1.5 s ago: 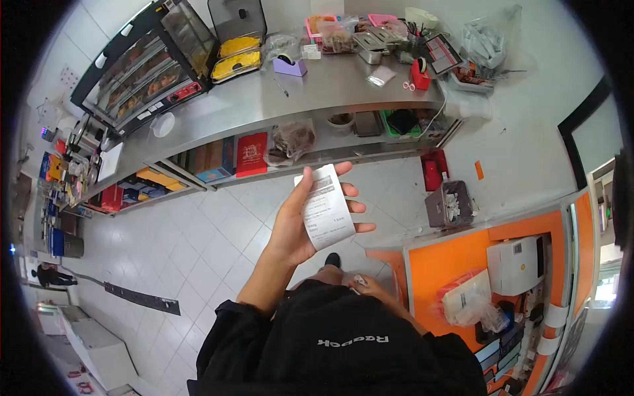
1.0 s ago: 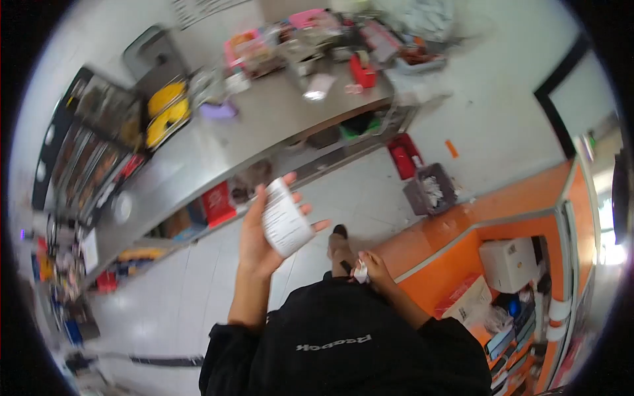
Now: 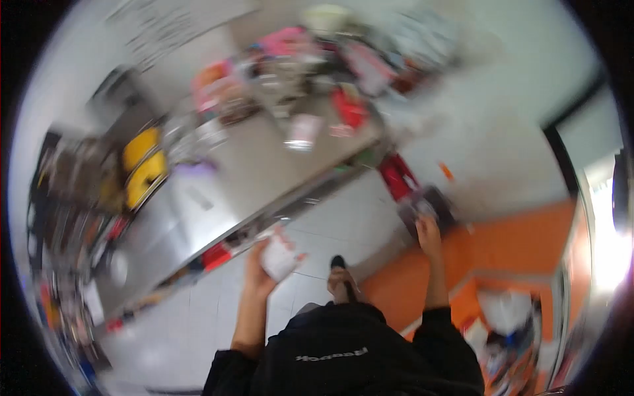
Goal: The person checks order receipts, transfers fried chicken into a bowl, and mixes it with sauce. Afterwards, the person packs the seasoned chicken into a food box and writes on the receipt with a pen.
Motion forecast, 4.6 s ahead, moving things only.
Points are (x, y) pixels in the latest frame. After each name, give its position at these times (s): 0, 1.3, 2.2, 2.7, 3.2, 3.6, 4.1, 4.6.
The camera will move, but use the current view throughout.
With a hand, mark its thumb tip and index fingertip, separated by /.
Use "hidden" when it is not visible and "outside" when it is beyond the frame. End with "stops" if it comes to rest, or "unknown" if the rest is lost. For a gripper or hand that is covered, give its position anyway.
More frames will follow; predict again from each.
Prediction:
narrow order receipt with dark header: (278, 257) (127, 321) (26, 198) (26, 229) (33, 216) (39, 206) (36, 210) (37, 214)
left hand: (263, 238)/(279, 229) (105, 330)/(108, 317) unknown
right hand: (417, 223)/(420, 217) (122, 325)/(120, 323) unknown

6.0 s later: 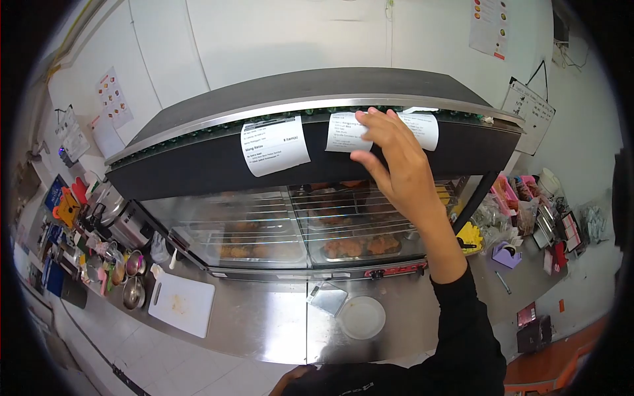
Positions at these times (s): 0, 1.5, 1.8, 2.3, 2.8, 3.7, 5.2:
small digital scale: (328, 298) (328, 298) (328, 298) (329, 295) (322, 298) (352, 331) (352, 331)
left hand: (313, 372)/(310, 372) (311, 392)/(307, 392) (321, 379)/(319, 380) (308, 394)/(307, 395) (262, 395)/outside (232, 364)/(234, 365) (351, 347)/(344, 334)
right hand: (355, 154)/(367, 137) (344, 376)/(338, 372) (324, 330)/(318, 320) (318, 308)/(308, 293) (317, 311)/(312, 298) (386, 324)/(394, 320) (378, 310)/(382, 309)

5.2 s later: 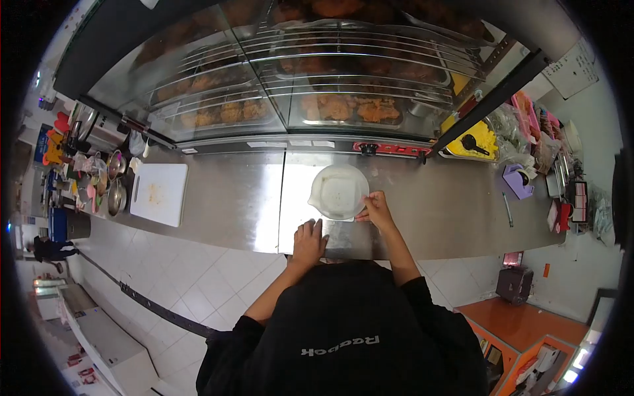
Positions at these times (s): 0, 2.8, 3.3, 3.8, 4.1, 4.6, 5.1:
narrow order receipt with dark header: hidden (57, 153) (89, 173) (130, 134) (120, 184) (168, 127) (216, 92)
right hand: (365, 196)/(369, 196) (66, 177)/(34, 139) (140, 266)/(63, 167) (180, 227)/(108, 110) (171, 263)/(93, 175) (232, 222)/(171, 95) (278, 231)/(218, 61)

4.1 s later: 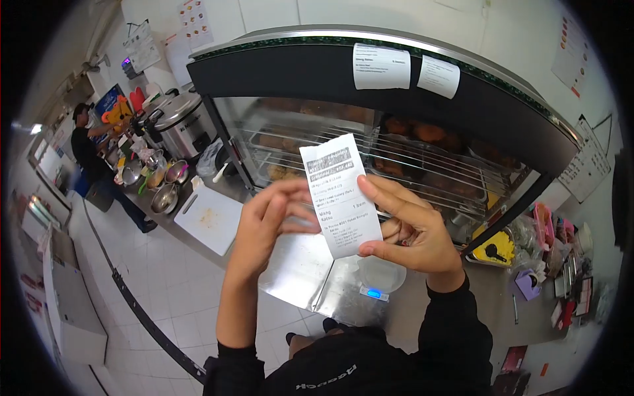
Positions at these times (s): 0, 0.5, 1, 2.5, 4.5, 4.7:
narrow order receipt with dark header: (342, 196) (392, 185) (425, 182) hidden hidden hidden
left hand: (286, 190)/(310, 189) (360, 138)/(364, 156) (401, 131)/(404, 149) unknown
right hand: (366, 251)/(360, 184) (408, 238)/(412, 177) (431, 243)/(438, 178) unknown

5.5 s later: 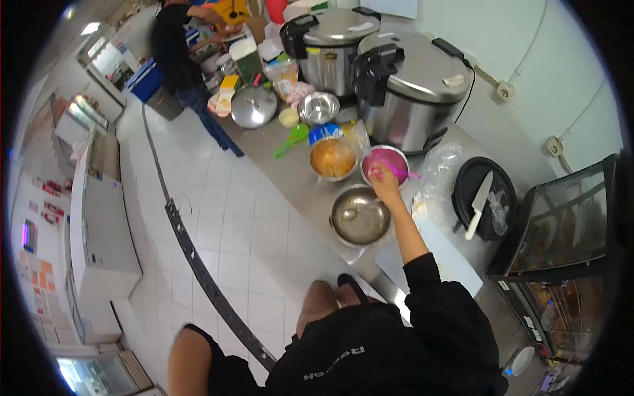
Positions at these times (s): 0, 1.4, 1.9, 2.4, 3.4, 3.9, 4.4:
steel bowl of orange sauce: (333, 158) (328, 155) (433, 310) (467, 357) (504, 335) stops
right hand: (367, 161)/(373, 155) (360, 188)/(363, 185) (440, 334)/(440, 337) (462, 376)/(459, 378) (505, 382)/(511, 377) (535, 394)/(536, 391) unknown

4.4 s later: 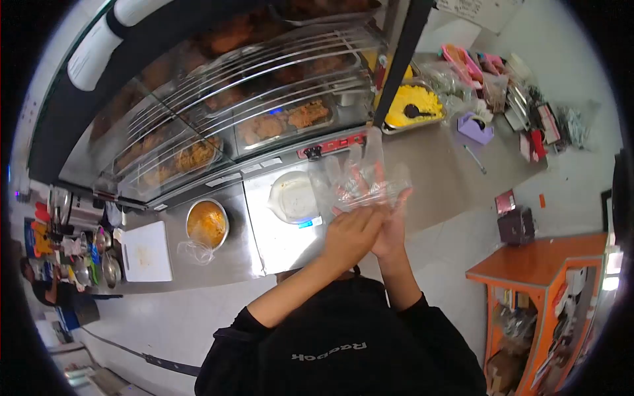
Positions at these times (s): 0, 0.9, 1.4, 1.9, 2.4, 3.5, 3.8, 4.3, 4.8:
food warmer sliding glass door: (282, 84) (280, 78) (240, 94) stops
left hand: (378, 228)/(383, 217) (258, 277)/(258, 276) (257, 260)/(228, 260) (263, 261)/(229, 260) (263, 261)/(229, 261) unknown
right hand: (413, 188)/(372, 166) (338, 80)/(341, 77) (305, 3)/outside outside outside (291, 1)/outside (265, 21)/(248, 18) (282, 1)/outside (292, 41)/(272, 27)

